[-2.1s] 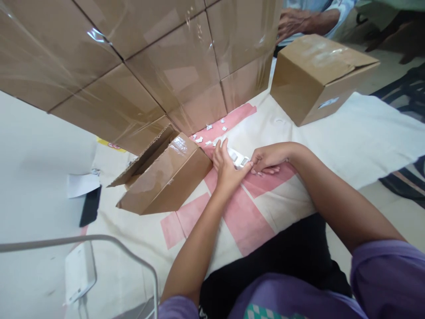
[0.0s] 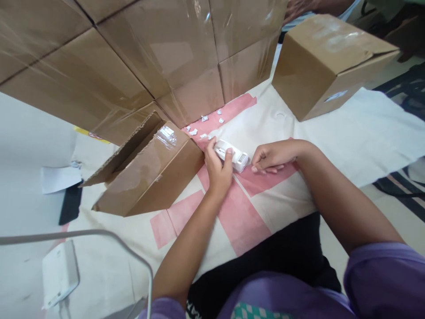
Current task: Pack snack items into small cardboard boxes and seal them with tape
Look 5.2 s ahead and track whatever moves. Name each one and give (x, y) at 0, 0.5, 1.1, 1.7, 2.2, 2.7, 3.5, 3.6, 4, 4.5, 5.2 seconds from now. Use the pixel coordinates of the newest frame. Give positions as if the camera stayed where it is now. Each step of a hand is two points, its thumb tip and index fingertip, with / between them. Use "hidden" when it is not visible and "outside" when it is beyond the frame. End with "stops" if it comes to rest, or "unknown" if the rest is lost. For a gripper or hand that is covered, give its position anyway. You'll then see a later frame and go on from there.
small taped cardboard box: (149, 169) (149, 169) (149, 169) (143, 174) (146, 171) (147, 172) (156, 169) (155, 170) (148, 175) (156, 175) (157, 177)
strip of clear tape: (250, 165) (247, 163) (131, 156) (141, 168) (146, 168) (147, 169) (145, 171) (145, 171) hidden hidden hidden
small white label: hidden hidden hidden (205, 112) (205, 112) (205, 112) (217, 109) (208, 112) (185, 157) (192, 164) (195, 165)
left hand: (230, 150)/(218, 138) (251, 162)/(246, 163) (43, 130)/(110, 148) (132, 152)/(128, 161) (140, 155)/(134, 149) (143, 164)/(137, 151) (138, 157)/(138, 150) (139, 159)/(138, 150) (127, 163)/(130, 155) (137, 166)/(136, 156) (136, 166)/(136, 157)
right hand: (251, 174)/(268, 175) (247, 174)/(262, 178) (171, 168)/(168, 144) (148, 175)/(141, 152) (151, 174)/(144, 152) (152, 175)/(143, 151) (220, 116)/(219, 118) (212, 112)/(213, 113) (185, 152)/(194, 158) (191, 165)/(195, 165) (193, 162)/(196, 163)

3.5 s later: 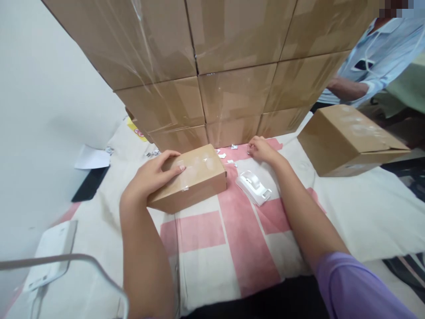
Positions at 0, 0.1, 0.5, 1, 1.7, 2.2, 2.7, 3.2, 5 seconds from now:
small taped cardboard box: (188, 179) (187, 180) (181, 182) (186, 185) (186, 187) (185, 188) (186, 190) (184, 188) (203, 164)
small white label: (250, 145) (245, 146) (231, 181) (226, 187) (227, 188) (223, 191) (224, 193) (220, 191) hidden
left hand: (184, 166)/(180, 159) (184, 168)/(181, 160) (176, 169)/(174, 162) (180, 174)/(177, 164) (180, 173)/(177, 164) (177, 174)/(174, 167) (176, 172)/(174, 168) (174, 172)/(172, 167) unknown
right hand: (249, 150)/(248, 152) (246, 146)/(247, 147) (230, 176)/(231, 182) (223, 186)/(225, 188) (225, 184)/(227, 185) (221, 191)/(218, 175) (222, 190)/(219, 179) (220, 197)/(217, 176) (238, 226)/(256, 159)

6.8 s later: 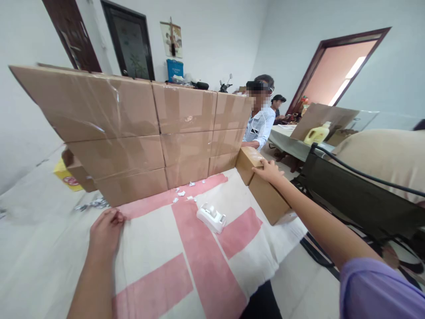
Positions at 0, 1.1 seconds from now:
sealed cardboard box with label: (248, 163) (242, 156)
right hand: (252, 167)/(260, 162) (243, 154)/(249, 148)

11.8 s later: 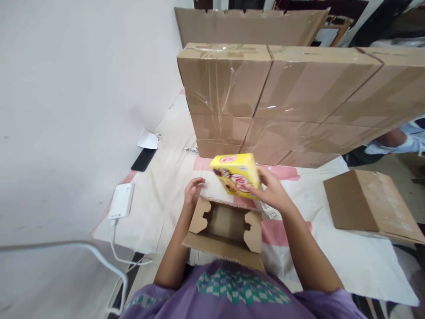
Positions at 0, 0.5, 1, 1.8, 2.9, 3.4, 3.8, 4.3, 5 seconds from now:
yellow snack box: (236, 175) (222, 198) (204, 228) (224, 216) (232, 216) stops
small cardboard box with notched flaps: (224, 230) (222, 241) (218, 222) (226, 221) (233, 227) (235, 227) (235, 225) (235, 225) (237, 222)
left hand: (195, 186)/(202, 182) (212, 222)/(209, 222) (163, 208)/(179, 217) (176, 214)/(189, 224) (218, 227)/(227, 209) (218, 221)/(230, 210) (224, 224)/(228, 211) (228, 223)/(228, 212) (211, 220)/(217, 208)

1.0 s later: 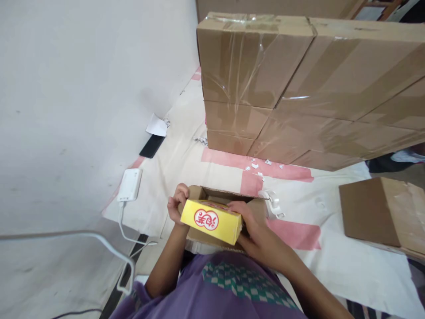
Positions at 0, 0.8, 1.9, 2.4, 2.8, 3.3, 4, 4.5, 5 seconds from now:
yellow snack box: (211, 222) (230, 211) (239, 213) stops
small cardboard box with notched flaps: (224, 217) (234, 217) (240, 224) (241, 224) (242, 223) (242, 222) (245, 221) (243, 212) (241, 216)
left hand: (170, 198)/(186, 208) (183, 205)/(195, 215) (225, 222)/(234, 206) (224, 216)/(237, 207) (230, 219)/(235, 207) (234, 220)/(235, 208) (218, 214)/(224, 203) (218, 220)/(225, 213) (220, 222)/(224, 215)
right hand: (235, 231)/(227, 210) (247, 217)/(243, 208) (269, 227)/(263, 221) (267, 226)/(260, 219) (268, 221)/(262, 221) (268, 221)/(262, 219) (267, 239)/(271, 207) (262, 221)/(272, 201) (257, 216)/(254, 201)

